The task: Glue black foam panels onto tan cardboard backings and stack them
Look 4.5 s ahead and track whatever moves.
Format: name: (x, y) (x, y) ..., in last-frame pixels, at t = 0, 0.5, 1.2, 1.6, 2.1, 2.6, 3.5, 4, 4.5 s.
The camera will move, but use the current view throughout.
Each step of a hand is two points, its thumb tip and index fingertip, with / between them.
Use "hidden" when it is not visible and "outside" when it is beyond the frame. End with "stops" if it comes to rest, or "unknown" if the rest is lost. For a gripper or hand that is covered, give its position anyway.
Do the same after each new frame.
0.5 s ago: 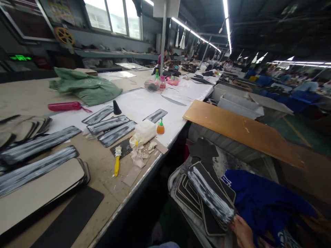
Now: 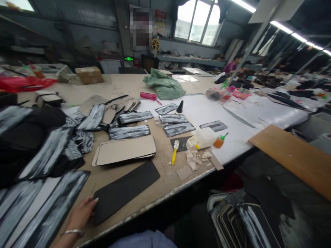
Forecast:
black foam panel: (127, 190) (130, 189) (135, 185) (133, 188) (133, 187) (139, 184) stops
yellow-handled glue brush: (197, 145) (197, 145) (197, 145) (199, 139) (202, 140) (169, 162) (165, 166) (132, 196) (175, 172)
left hand: (99, 196)/(96, 200) (100, 193)/(99, 198) (105, 189)/(105, 195) (105, 190)/(103, 195) (104, 191)/(104, 195) (102, 197)/(102, 198) (101, 200)/(104, 199) (105, 200)/(107, 199) (104, 200)/(106, 200)

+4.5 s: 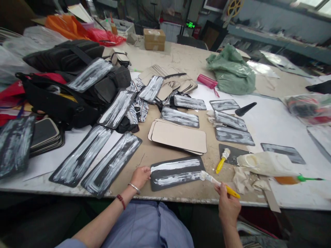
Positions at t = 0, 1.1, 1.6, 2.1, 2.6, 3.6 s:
yellow-handled glue brush: (219, 184) hidden (197, 179) (178, 188) (171, 184) (211, 167)

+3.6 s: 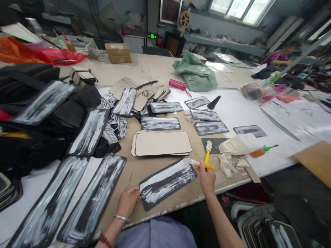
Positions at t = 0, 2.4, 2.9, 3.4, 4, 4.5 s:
yellow-handled glue brush: (199, 163) (248, 153) (245, 155) (218, 155) (212, 156) (212, 156)
right hand: (201, 161)/(198, 163) (252, 151)/(245, 154) (241, 153)/(239, 150) (222, 163)/(214, 157) (218, 154)/(218, 156) (191, 148)/(191, 148)

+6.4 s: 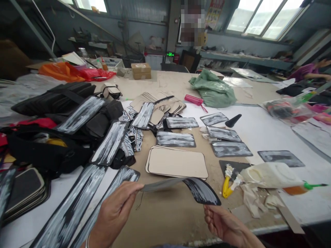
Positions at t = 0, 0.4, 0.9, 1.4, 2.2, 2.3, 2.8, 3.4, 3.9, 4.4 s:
black foam panel: (182, 185) (174, 177) (181, 168) (179, 163) stops
left hand: (135, 193)/(143, 187) (135, 188)/(143, 179) (141, 172)/(151, 166) (145, 164)/(152, 162) (149, 162)/(154, 161) (150, 162)/(154, 161) (150, 163)/(155, 162) (149, 163)/(154, 160) (152, 169)/(150, 162) (148, 159)/(148, 159)

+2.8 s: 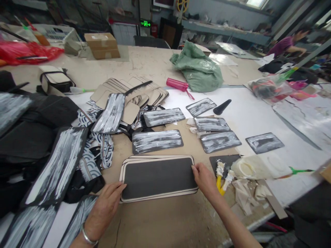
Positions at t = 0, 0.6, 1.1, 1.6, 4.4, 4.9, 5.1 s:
black foam panel: (159, 178) (159, 179) (157, 179) (155, 182) (168, 241) (166, 238) (166, 237)
tan cardboard backing: (159, 178) (159, 178) (159, 178) (157, 181) (169, 239) (166, 237) (167, 235)
left hand: (120, 191)/(128, 186) (118, 193)/(125, 185) (124, 199)/(120, 188) (115, 186)/(118, 181) (127, 242)/outside stops
right hand: (194, 167)/(194, 171) (197, 164)/(196, 163) (190, 163)/(193, 162) (186, 166)/(191, 172) (200, 212)/(205, 214) stops

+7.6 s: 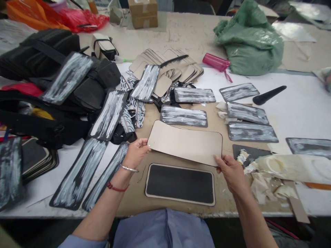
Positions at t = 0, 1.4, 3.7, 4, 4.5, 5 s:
tan cardboard backing: (185, 144) (182, 185) (183, 205) stops
glue-streaked black foam panel: (184, 116) (184, 116) (189, 192) (184, 206) (182, 194) (182, 185)
left hand: (151, 148)/(150, 142) (146, 197)/(144, 196) (123, 190)/(129, 170) (134, 195)/(140, 182) (148, 187)/(149, 182) (150, 175)/(149, 172)
right hand: (215, 157)/(218, 164) (213, 199)/(218, 206) (324, 222)/(284, 196) (244, 218)/(241, 204) (222, 194)/(223, 189) (215, 181)/(217, 178)

